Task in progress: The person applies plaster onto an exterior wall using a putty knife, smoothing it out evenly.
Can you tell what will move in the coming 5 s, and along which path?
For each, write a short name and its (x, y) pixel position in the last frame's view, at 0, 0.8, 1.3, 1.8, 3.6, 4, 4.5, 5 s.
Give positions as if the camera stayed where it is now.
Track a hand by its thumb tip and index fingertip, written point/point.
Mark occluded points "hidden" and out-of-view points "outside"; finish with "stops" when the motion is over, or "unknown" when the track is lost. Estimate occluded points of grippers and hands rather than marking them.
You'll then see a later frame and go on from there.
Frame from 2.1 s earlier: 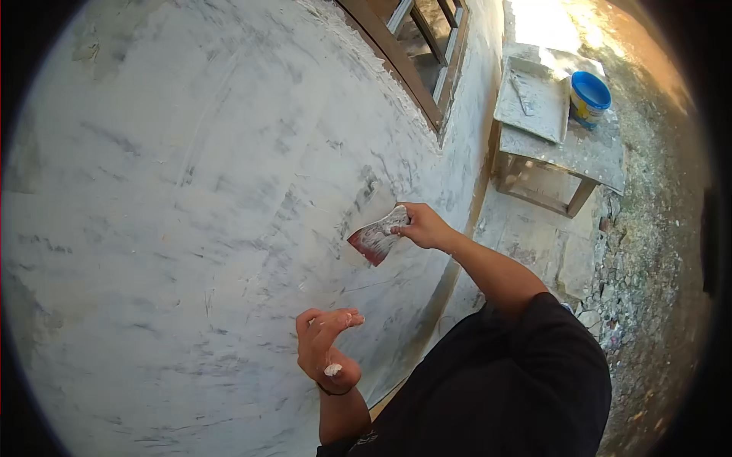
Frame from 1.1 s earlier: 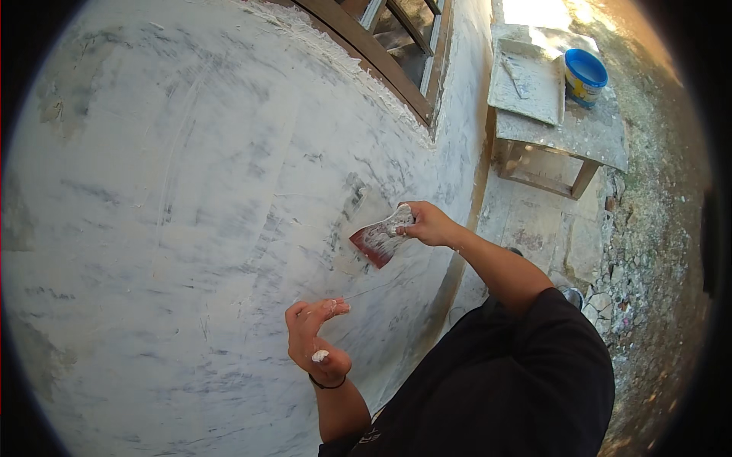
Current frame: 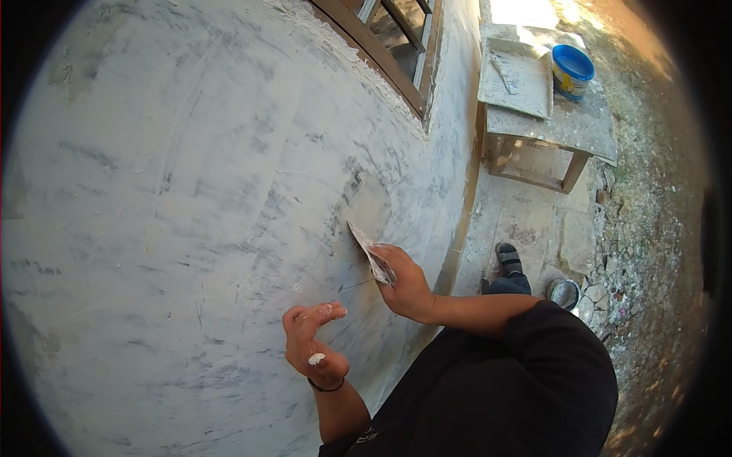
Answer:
red plastic putty knife: (371, 254) (387, 255) (380, 248) (350, 254) (575, 59) (572, 70) (539, 75) (531, 104)
left hand: (316, 354)/(324, 308) (315, 358)/(322, 308) (313, 357)/(319, 311) (301, 386)/(306, 342) (541, 66)/(539, 64) (539, 67)/(535, 67) (525, 76)/(522, 76) (525, 101)/(523, 101)
right hand: (378, 273)/(372, 249) (396, 263)/(391, 248) (387, 259)/(383, 241) (340, 279)/(352, 252) (579, 56)/(582, 55) (575, 66)/(575, 65) (544, 74)/(543, 71) (536, 103)/(531, 99)

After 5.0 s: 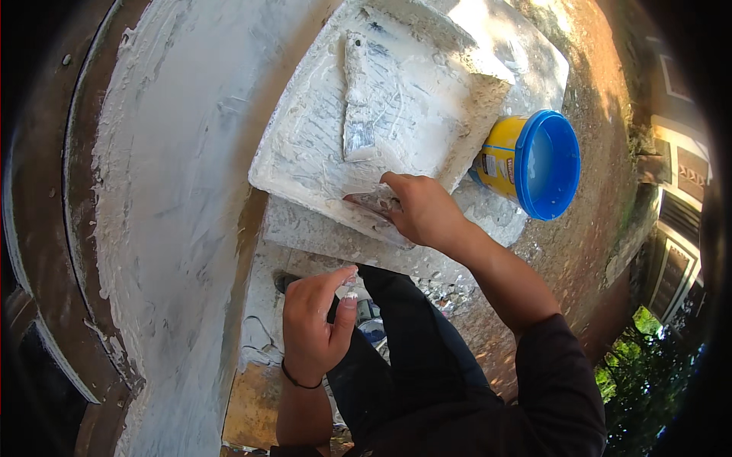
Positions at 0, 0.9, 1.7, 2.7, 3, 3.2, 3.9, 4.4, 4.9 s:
red plastic putty knife: (380, 206) (381, 182) (377, 181) (371, 195) (358, 188) (341, 182) (369, 195) (375, 189) (383, 174)
left hand: (351, 295)/(350, 270) (332, 251)/(335, 233) (330, 258)/(332, 239) (316, 267)/(323, 250) unknown
right hand: (392, 209)/(388, 188) (395, 181)/(392, 158) (386, 175)/(386, 146) (371, 181)/(364, 163) (361, 177)/(359, 159) (346, 173)/(345, 153) (369, 181)/(369, 163) (381, 169)/(377, 159) (399, 173)/(407, 163)

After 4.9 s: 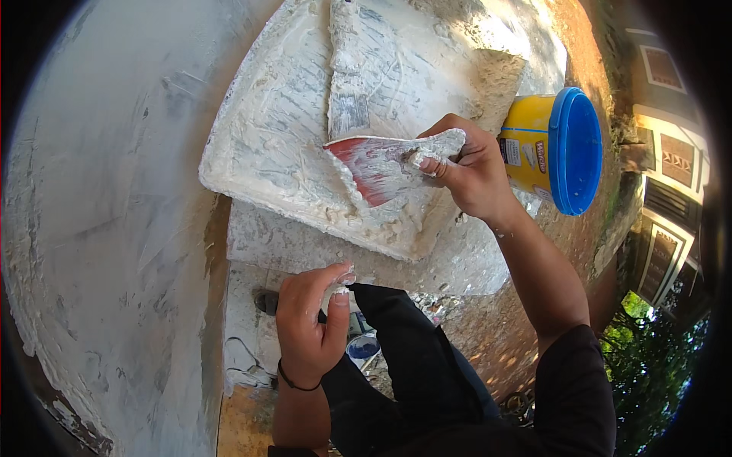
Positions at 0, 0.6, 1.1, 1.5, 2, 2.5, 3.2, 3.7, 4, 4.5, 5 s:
red plastic putty knife: (387, 163) (409, 186) (397, 183) (412, 154) (420, 143) (444, 116) (401, 129) (393, 167) (399, 169) (371, 185) (359, 184)
right hand: (409, 160)/(418, 148) (420, 171)/(418, 150) (415, 170)/(413, 155) (432, 161)/(449, 147) (437, 147)/(451, 124) (459, 114)/(476, 97) (417, 131)/(432, 108) (410, 183)/(421, 160) (414, 164)/(410, 139) (374, 172)/(366, 147) (358, 165)/(354, 151)

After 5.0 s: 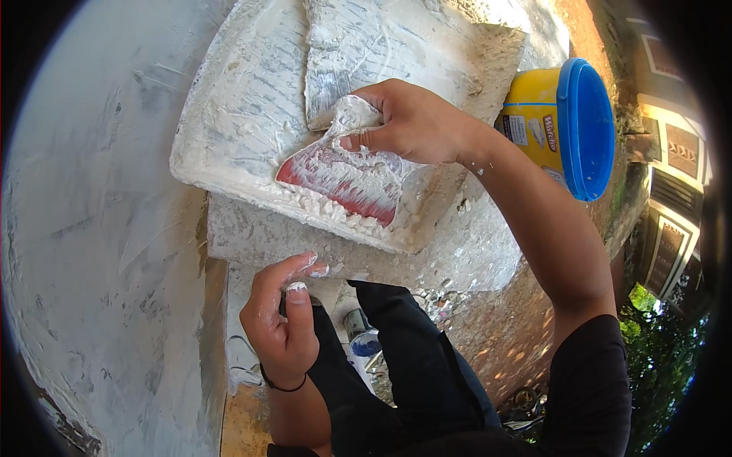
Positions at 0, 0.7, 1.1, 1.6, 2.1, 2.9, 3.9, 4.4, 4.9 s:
red plastic putty knife: (344, 169) (371, 181) (355, 153) (350, 176) (377, 171) (375, 181) (376, 176) (355, 179) (362, 177)
right hand: (340, 147)/(339, 132) (370, 150)/(372, 138) (356, 132)/(355, 117) (352, 154)/(348, 136) (378, 137)/(374, 126) (377, 163)/(370, 136) (377, 169)/(369, 143) (349, 165)/(344, 141) (362, 146)/(358, 127)

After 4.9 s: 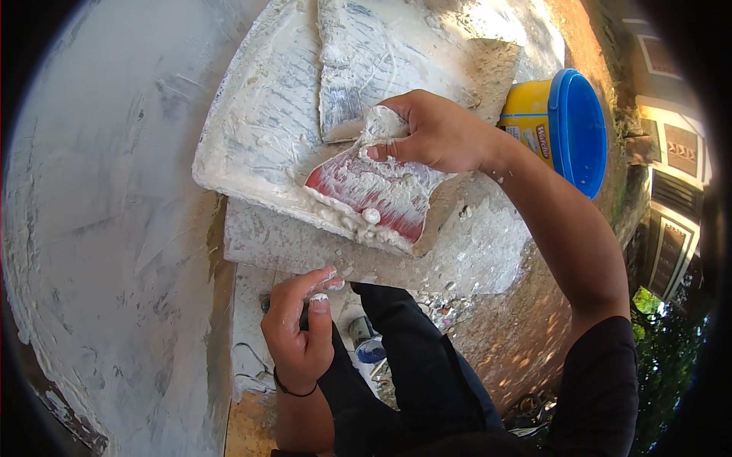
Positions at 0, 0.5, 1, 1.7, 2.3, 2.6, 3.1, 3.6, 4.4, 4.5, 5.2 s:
red plastic putty knife: (373, 185) (406, 190) hidden hidden hidden outside outside outside outside outside hidden
left hand: (321, 296)/(324, 272) (317, 368)/(318, 337) unknown
right hand: (372, 157)/(368, 139) (426, 133)/(407, 131) unknown

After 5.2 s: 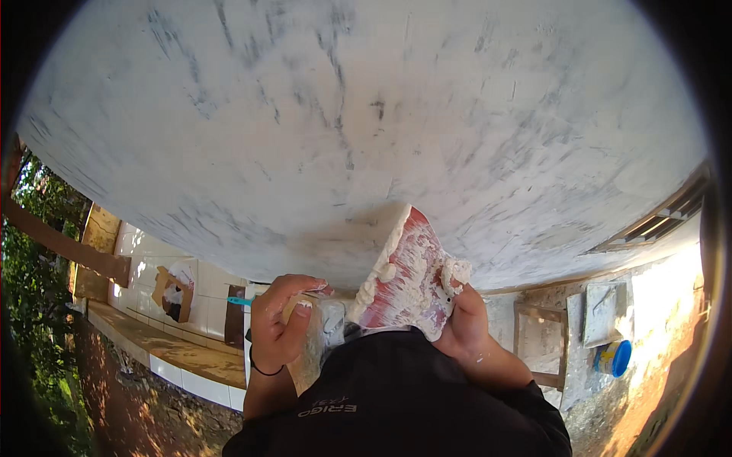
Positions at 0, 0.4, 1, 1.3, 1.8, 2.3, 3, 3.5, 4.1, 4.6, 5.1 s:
red plastic putty knife: (406, 278) (465, 272) hidden hidden hidden hidden hidden hidden hidden hidden hidden
left hand: (307, 302)/(317, 282) (249, 305)/(259, 281) unknown
right hand: (447, 272)/(413, 255) (514, 314)/(503, 245) unknown

